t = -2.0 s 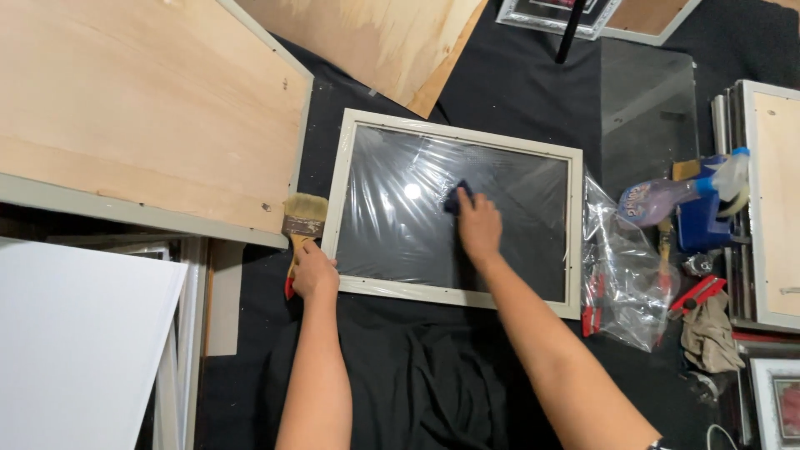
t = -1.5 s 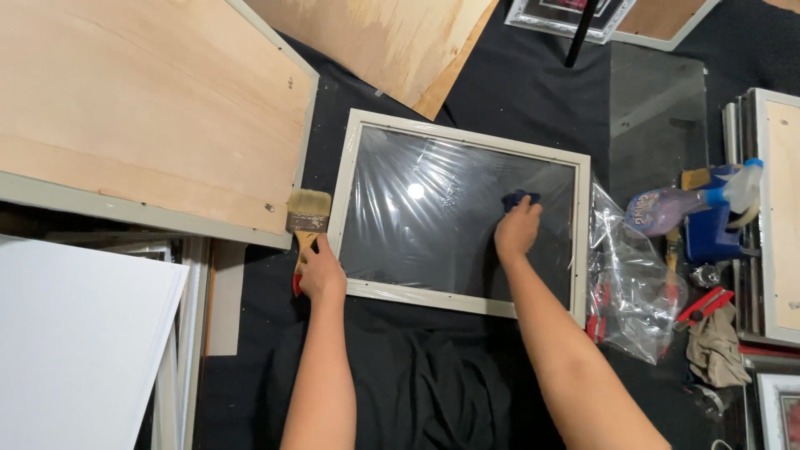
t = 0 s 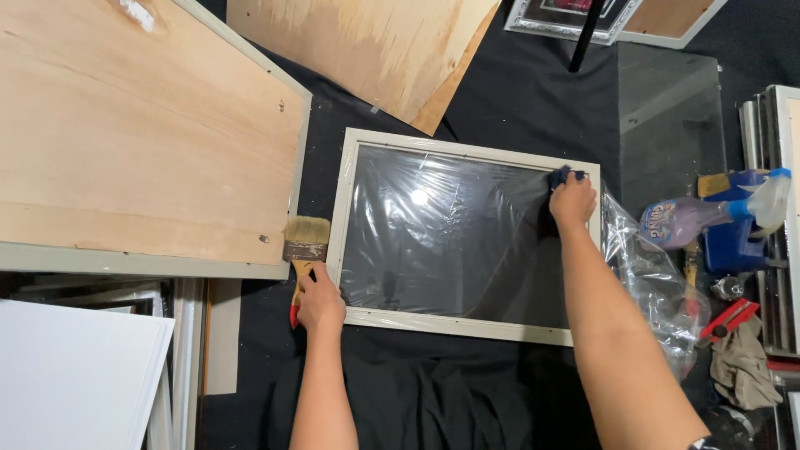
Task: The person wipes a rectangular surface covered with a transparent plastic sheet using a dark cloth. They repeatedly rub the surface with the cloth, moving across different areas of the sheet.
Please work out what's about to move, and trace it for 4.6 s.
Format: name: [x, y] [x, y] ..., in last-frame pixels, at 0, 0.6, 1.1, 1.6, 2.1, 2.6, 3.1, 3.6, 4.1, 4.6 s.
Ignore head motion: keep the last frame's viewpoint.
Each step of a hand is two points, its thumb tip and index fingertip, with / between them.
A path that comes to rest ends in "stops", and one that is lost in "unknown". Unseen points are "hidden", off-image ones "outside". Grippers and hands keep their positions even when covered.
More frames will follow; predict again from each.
dark navy cloth: [564, 179] [571, 183] [490, 170] [423, 165] [362, 150] [361, 185] [359, 191] [362, 188] [356, 294] [402, 156]
right hand: [562, 183]/[570, 172] [572, 194]/[583, 178] [486, 174]/[489, 167] [417, 166]/[420, 155] [362, 155]/[360, 150] [362, 200]/[354, 188] [362, 204]/[356, 190] [368, 204]/[360, 188] [363, 314]/[348, 309] [413, 159]/[403, 153]

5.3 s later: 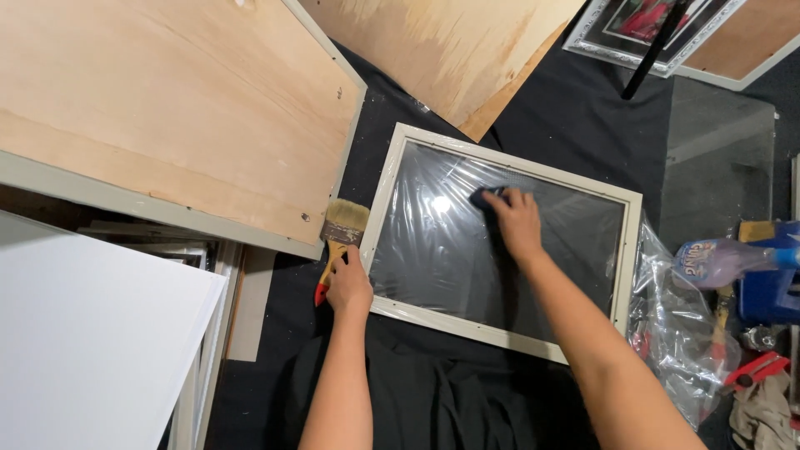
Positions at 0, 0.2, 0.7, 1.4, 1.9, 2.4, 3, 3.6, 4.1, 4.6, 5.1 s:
dark navy cloth: [488, 199] [500, 170] [496, 310] [532, 261] [561, 224] [566, 249] [588, 233] [598, 223] [596, 292] [580, 338] [440, 294]
right hand: [499, 206]/[485, 197] [510, 179]/[502, 169] [510, 318]/[494, 314] [546, 267]/[536, 262] [575, 228]/[568, 224] [582, 254]/[573, 244] [605, 238]/[598, 232] [612, 227]/[607, 224] [607, 298]/[601, 291] [598, 346]/[590, 338] [453, 298]/[445, 289]

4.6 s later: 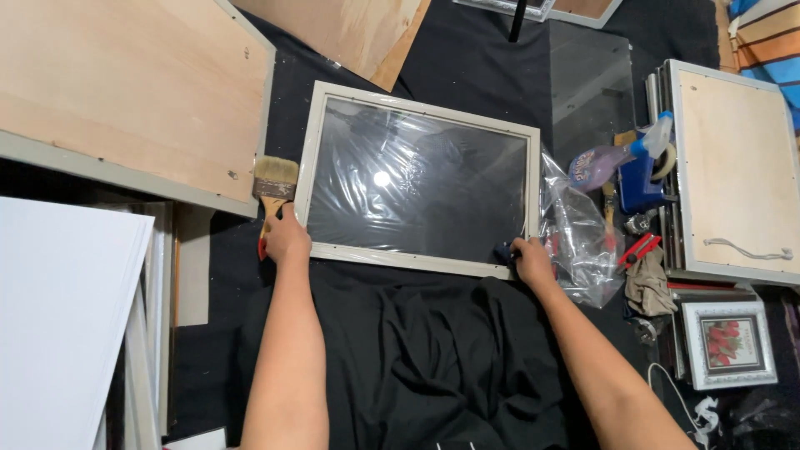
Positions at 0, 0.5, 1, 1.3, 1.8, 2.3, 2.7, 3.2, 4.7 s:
dark navy cloth: [506, 252] [379, 233] [356, 230] [477, 248] [403, 232] [416, 228] [462, 238] [423, 226] [331, 212]
left hand: [300, 227]/[289, 208] [300, 214]/[292, 208] [294, 204]/[289, 210] [304, 231]/[291, 211] [296, 236]/[289, 209] [295, 232]/[286, 208] [457, 239]/[449, 222] [410, 224]/[411, 224] [351, 209]/[355, 207]
right hand: [522, 256]/[514, 250] [391, 234]/[383, 228] [360, 231]/[350, 232] [482, 240]/[472, 242] [410, 232]/[404, 226] [419, 228]/[411, 225] [496, 244]/[492, 212] [524, 234]/[534, 223] [528, 233]/[536, 224]

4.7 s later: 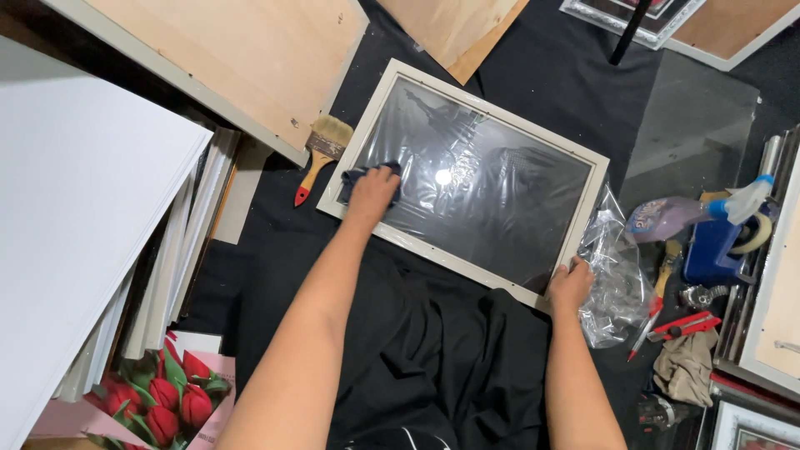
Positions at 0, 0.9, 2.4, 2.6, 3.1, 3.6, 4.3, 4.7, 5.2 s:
dark navy cloth: [371, 181] [354, 174] [493, 249] [465, 239] [503, 250] [492, 235] [522, 264] [515, 256] [413, 202]
left hand: [390, 184]/[395, 183] [348, 185]/[356, 185] [518, 262]/[528, 261] [479, 253]/[489, 254] [529, 266]/[537, 270] [505, 246]/[518, 244] [537, 286]/[535, 285] [537, 272]/[540, 275] [404, 220]/[417, 213]

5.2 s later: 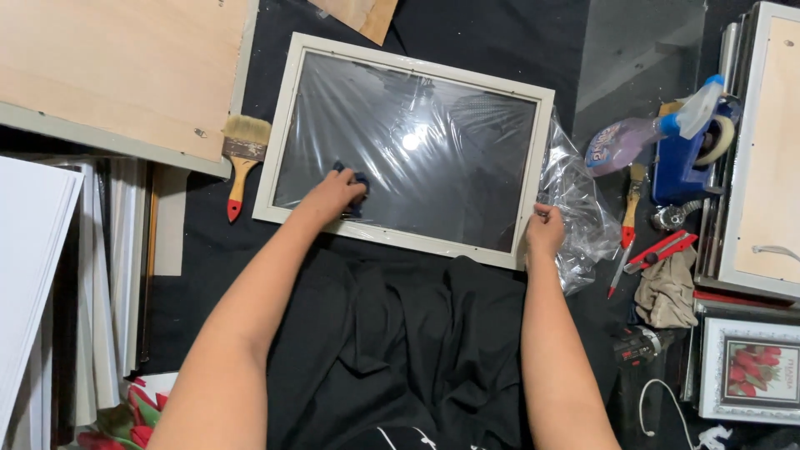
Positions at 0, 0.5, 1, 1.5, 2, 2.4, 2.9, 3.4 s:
dark navy cloth: [350, 188] [336, 169] [493, 204] [293, 149] [429, 169] [485, 174] [296, 122] [483, 149]
left hand: [347, 209]/[357, 199] [353, 177]/[358, 166] [513, 216]/[511, 215] [307, 160]/[306, 149] [451, 183]/[454, 171] [497, 193]/[502, 188] [309, 131]/[309, 120] [506, 165]/[508, 154]

